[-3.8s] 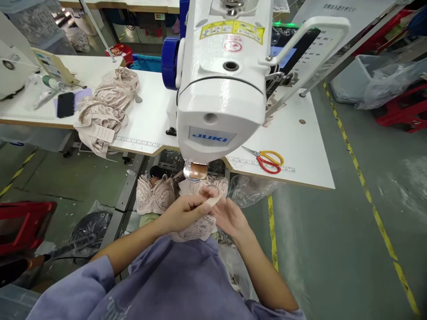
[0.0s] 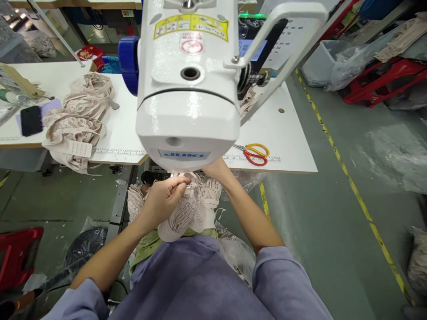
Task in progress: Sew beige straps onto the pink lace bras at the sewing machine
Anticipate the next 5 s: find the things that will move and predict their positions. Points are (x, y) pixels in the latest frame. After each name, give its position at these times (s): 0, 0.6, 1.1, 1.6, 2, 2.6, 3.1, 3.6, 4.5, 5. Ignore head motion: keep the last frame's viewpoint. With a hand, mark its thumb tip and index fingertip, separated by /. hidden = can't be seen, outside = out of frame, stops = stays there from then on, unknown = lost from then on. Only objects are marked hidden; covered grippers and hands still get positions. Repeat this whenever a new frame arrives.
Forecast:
pink lace bra: (191, 209) (191, 204) (191, 204) (190, 204) (180, 238) (175, 233) (179, 234) stops
beige strap: (189, 178) (185, 178) (185, 178) (178, 179) (182, 210) hidden hidden hidden hidden hidden
black thread snips on red ribbon: hidden hidden hidden hidden hidden hidden hidden hidden (261, 210) (216, 208)
left hand: (184, 184)/(189, 181) (174, 186)/(180, 182) (178, 186)/(183, 183) (176, 185)/(171, 187) (164, 229)/(164, 234) (142, 229)/(144, 221) (144, 235)/(147, 228) (199, 224)/(221, 215) (180, 193)/(181, 195) (182, 192)/(184, 193)
right hand: (190, 159)/(188, 159) (185, 155)/(186, 155) (187, 155)/(189, 154) (189, 156)/(190, 158) (194, 209)/(198, 215) (273, 71)/(260, 54) (250, 194)/(237, 194) (204, 197)/(204, 199) (274, 193)/(269, 189) (215, 212)/(218, 210)

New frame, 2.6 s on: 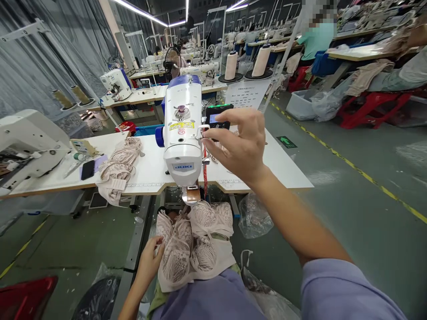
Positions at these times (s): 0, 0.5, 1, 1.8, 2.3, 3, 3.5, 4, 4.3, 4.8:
black thread snips on red ribbon: hidden hidden hidden (279, 235) (223, 220) (200, 207) (208, 209) (200, 189) (199, 191) (242, 205)
left hand: (163, 244)/(165, 240) (166, 243)/(168, 242) (203, 216)/(217, 208) (190, 199)/(191, 199) (191, 198)/(193, 198) (193, 202)/(193, 206) (189, 187)/(179, 196) (190, 187)/(186, 196) (190, 190)/(186, 194) (196, 201)/(196, 201)
right hand: (206, 139)/(202, 135) (214, 178)/(211, 181) (209, 206)/(211, 210) (285, 214)/(280, 212) (221, 222)/(225, 222) (204, 203)/(198, 212) (207, 206)/(202, 214) (196, 187)/(193, 185) (195, 189)/(194, 193) (233, 208)/(238, 214)

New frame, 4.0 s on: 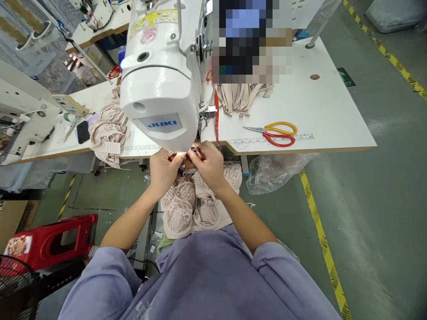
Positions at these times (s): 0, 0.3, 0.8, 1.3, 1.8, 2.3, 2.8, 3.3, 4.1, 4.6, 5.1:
black thread snips on red ribbon: (198, 154) (196, 156) (254, 173) (203, 174) hidden hidden hidden hidden hidden hidden hidden
left hand: (183, 152)/(179, 163) (184, 156)/(180, 160) (192, 170)/(193, 169) (197, 172)/(197, 178) (185, 154)/(185, 164) (186, 154)/(185, 163) (187, 153)/(184, 164) (189, 152)/(183, 166) (190, 152)/(180, 150) (189, 146)/(186, 146) (174, 148)/(176, 151)
right hand: (191, 151)/(189, 149) (190, 155)/(190, 159) (241, 176)/(246, 182) (205, 170)/(202, 185) (246, 178)/(251, 171) (239, 179)/(241, 172) (231, 173)/(230, 169) (199, 153)/(189, 153) (211, 144)/(206, 147) (213, 148)/(208, 151) (214, 149)/(209, 153)

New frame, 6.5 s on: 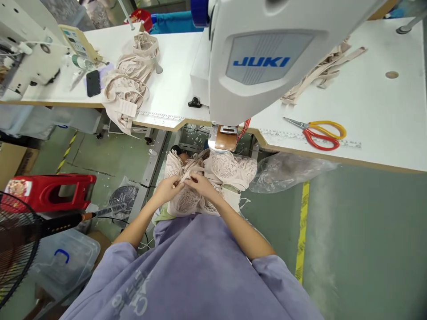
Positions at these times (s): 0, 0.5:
pink lace bra: (190, 194) (200, 196)
beige strap: (186, 177) (203, 181)
left hand: (183, 184)/(178, 188) (202, 184)/(197, 188)
right hand: (184, 180)/(187, 184) (203, 178)/(205, 187)

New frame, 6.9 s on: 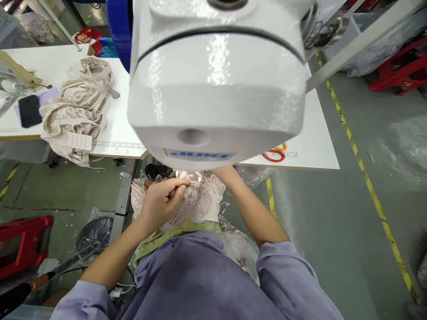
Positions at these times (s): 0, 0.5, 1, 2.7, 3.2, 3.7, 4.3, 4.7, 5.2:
pink lace bra: (193, 200) (192, 197) (194, 198) (182, 194) stops
beige strap: (194, 176) (185, 178) (196, 178) hidden hidden hidden hidden hidden hidden
left hand: (182, 187)/(190, 185) (181, 187)/(182, 177) (183, 191)/(177, 191) (203, 182)/(180, 172) (195, 186)/(183, 170) unknown

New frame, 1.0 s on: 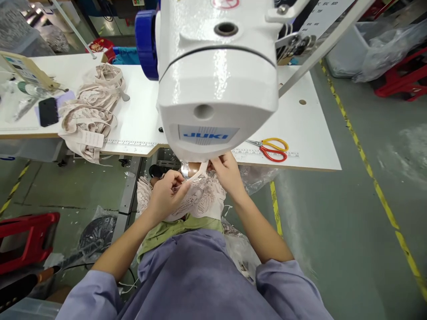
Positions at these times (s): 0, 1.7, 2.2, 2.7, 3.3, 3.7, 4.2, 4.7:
pink lace bra: (197, 197) (186, 194) stops
metal bobbin case: hidden hidden hidden hidden (192, 214) (191, 209) (192, 214) (207, 200)
empty bobbin: hidden hidden hidden hidden hidden hidden (162, 198) (138, 182)
left hand: (188, 183)/(182, 184) (207, 177)/(185, 168) (199, 180)/(188, 166) unknown
right hand: (210, 152)/(210, 155) (202, 228)/(199, 228) (201, 235)/(199, 235) (202, 235)/(201, 233) (198, 215)/(195, 210) (193, 207)/(190, 205) (193, 208)/(191, 211) (207, 195)/(206, 200)

